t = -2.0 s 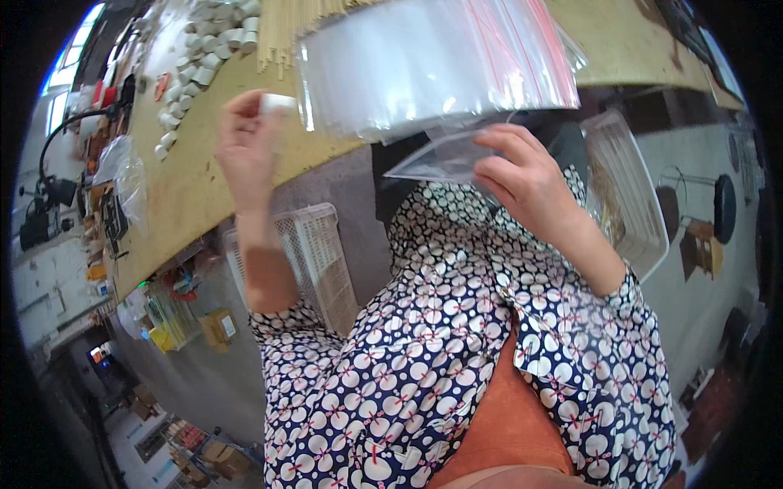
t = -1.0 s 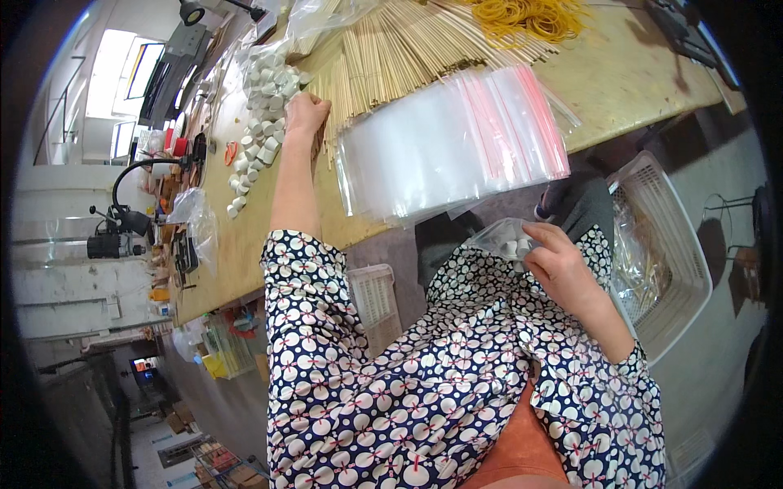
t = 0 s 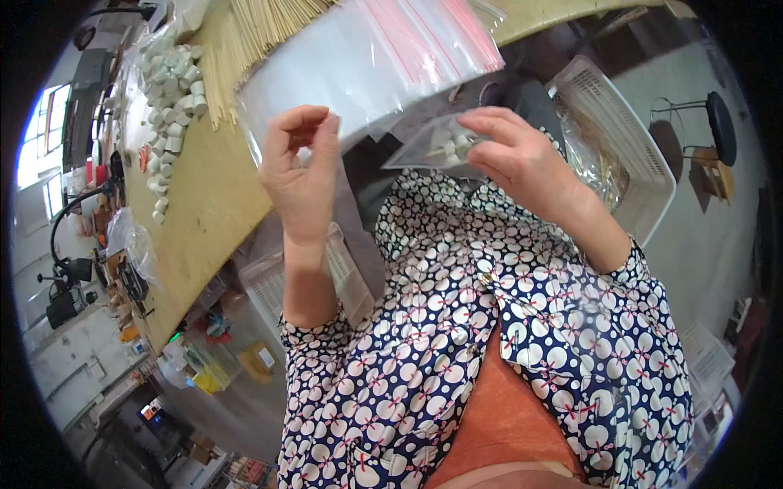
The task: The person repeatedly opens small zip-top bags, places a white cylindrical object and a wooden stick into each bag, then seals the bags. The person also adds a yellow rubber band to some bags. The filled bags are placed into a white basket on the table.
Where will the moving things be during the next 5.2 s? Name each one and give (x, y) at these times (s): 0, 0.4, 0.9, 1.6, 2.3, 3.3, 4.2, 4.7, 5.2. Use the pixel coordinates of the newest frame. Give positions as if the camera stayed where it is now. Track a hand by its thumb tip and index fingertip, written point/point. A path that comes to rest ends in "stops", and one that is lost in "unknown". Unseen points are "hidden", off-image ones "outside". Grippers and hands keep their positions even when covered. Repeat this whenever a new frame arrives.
clear zip-top bag: (438, 147) (438, 156) (449, 147) (444, 131) (437, 151) (441, 158) (431, 156) (428, 159) (436, 165)
white cylindrical pieces: (453, 147) (460, 157) (468, 153) (472, 133) (459, 156) (459, 161) (449, 163) (442, 165) (441, 166)
bunch of thin wooden skewers: hidden hidden (262, 18) (278, 67) (369, 125) (373, 145) (439, 143) (431, 164) (434, 174)
left hand: (354, 123)/(334, 108) outside/(273, 10) outside (298, 54)/(297, 55) (327, 117)/(334, 116) (314, 134)/(321, 143) (393, 175)/(389, 170) (400, 189)/(388, 159) (390, 181)/(390, 177)
right hand: (479, 165)/(485, 156) (484, 175)/(487, 168) (493, 171)/(494, 165) (487, 152)/(491, 145) (485, 159)/(482, 154) (483, 162)/(483, 158) (467, 188)/(468, 175) (478, 179)/(476, 169) (487, 174)/(487, 166)

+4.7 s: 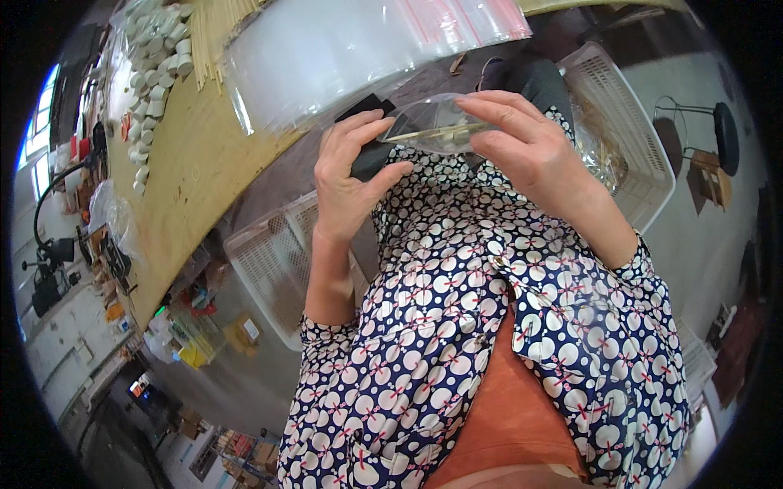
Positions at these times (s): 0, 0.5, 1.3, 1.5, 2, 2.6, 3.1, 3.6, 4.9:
clear zip-top bag: (434, 125) (443, 132) (499, 114) (489, 110) (484, 99) (478, 102) (471, 119) (506, 99) (518, 97)
white cylindrical pieces: (450, 132) (449, 134) hidden hidden hidden (490, 114) (474, 133) (520, 111) (532, 106)
bunch of thin wooden skewers: (438, 131) (440, 142) (483, 115) (481, 108) (479, 100) (494, 106) hidden hidden hidden
thick pale wooden stick: hidden hidden hidden outside outside (400, 111) (473, 125) (509, 104) (505, 96)
left hand: (400, 156)/(388, 123) (390, 147)/(390, 142) outside outside unknown
right hand: (489, 151)/(488, 140) (498, 146)/(500, 137) (525, 137)/(526, 126) (524, 134)/(527, 122) (524, 123)/(530, 119) (522, 127)/(523, 116) (518, 143)/(521, 132) (550, 133)/(554, 121) (550, 130)/(558, 121)

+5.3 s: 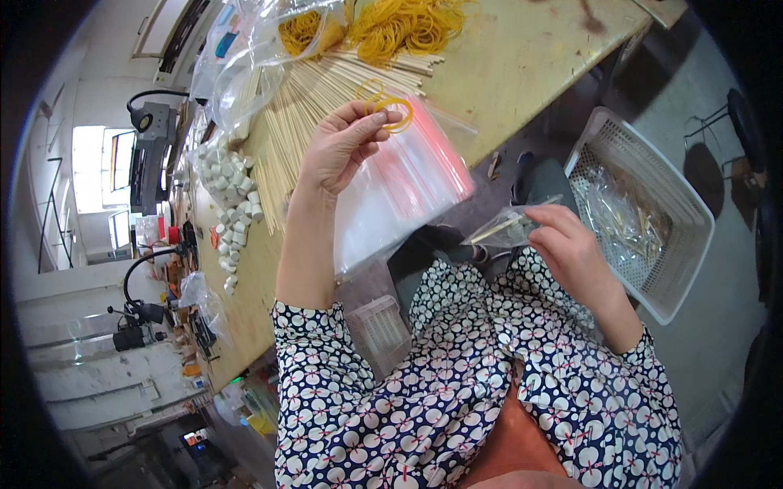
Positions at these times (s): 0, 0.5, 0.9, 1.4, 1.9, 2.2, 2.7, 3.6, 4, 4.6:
clear zip-top bag: (504, 229) (476, 243) (463, 251) (458, 249) (463, 249) (458, 258) (469, 253) (514, 237) (622, 201) hidden
white cylindrical pieces: (517, 231) (489, 246) (473, 258) hidden hidden hidden hidden hidden hidden hidden
thick pale wooden stick: (497, 229) (479, 247) (469, 256) (466, 251) (464, 255) hidden hidden hidden hidden hidden
yellow rubber bands: (391, 112) (421, 192) (414, 216) (460, 261) (464, 260) hidden hidden hidden hidden hidden
clear zip-top bag: hidden hidden hidden hidden hidden hidden hidden hidden (381, 196) (441, 241)
left hand: (375, 114)/(379, 108) (403, 192)/(415, 194) (408, 225)/(416, 223) (428, 268)/(425, 242) (427, 270)/(428, 261) (417, 266)/(420, 265) (452, 263)/(449, 250) (464, 253)/(464, 254) (395, 182)/(370, 189) (399, 227)/(397, 228)
right hand: (535, 245)/(539, 237) (515, 257)/(515, 250) (501, 263)/(501, 257) (491, 266)/(489, 258) (493, 260)/(492, 253) (500, 244)/(495, 238) (494, 235)/(486, 231) (573, 198)/(564, 195) (672, 198)/(669, 192) (482, 216)/(476, 223)

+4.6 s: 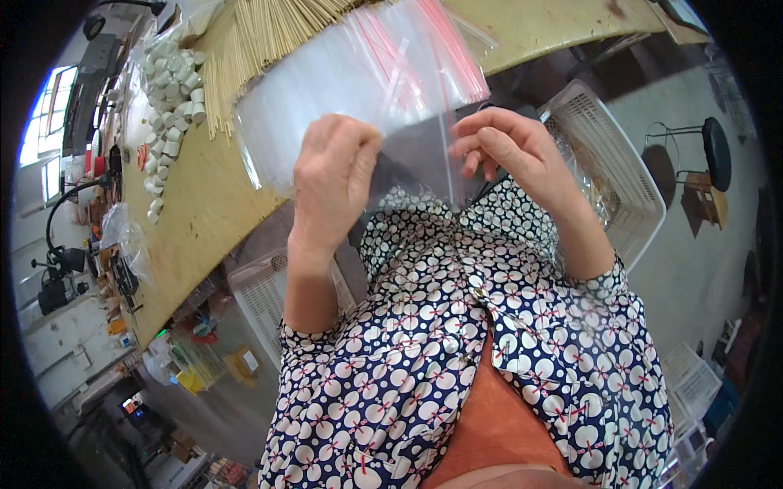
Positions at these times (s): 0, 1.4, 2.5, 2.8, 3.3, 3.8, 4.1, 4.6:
clear zip-top bag: (416, 159) (429, 172) (425, 180) (405, 186) (415, 170) (438, 180) (441, 181) (435, 166)
white cylindrical pieces: (154, 210) (154, 210) (175, 215) (255, 214) (428, 175) (451, 185) (449, 180) (444, 164)
thin wooden stick: hidden hidden hidden hidden hidden (224, 107) (219, 102) (285, 167)
left hand: (365, 136)/(363, 137) (426, 208)/(422, 209) (177, 206)/(168, 217) (245, 197)/(253, 201) (380, 178)/(377, 157) (228, 76)/(221, 85) (216, 75)/(219, 80) (305, 158)/(290, 149)
right hand: (473, 134)/(460, 143) (449, 193)/(446, 171) (461, 186)/(458, 177) (449, 192)/(447, 185) (464, 201)/(457, 191) (481, 206)/(477, 199) (483, 205)/(482, 199) (485, 186)/(481, 179)

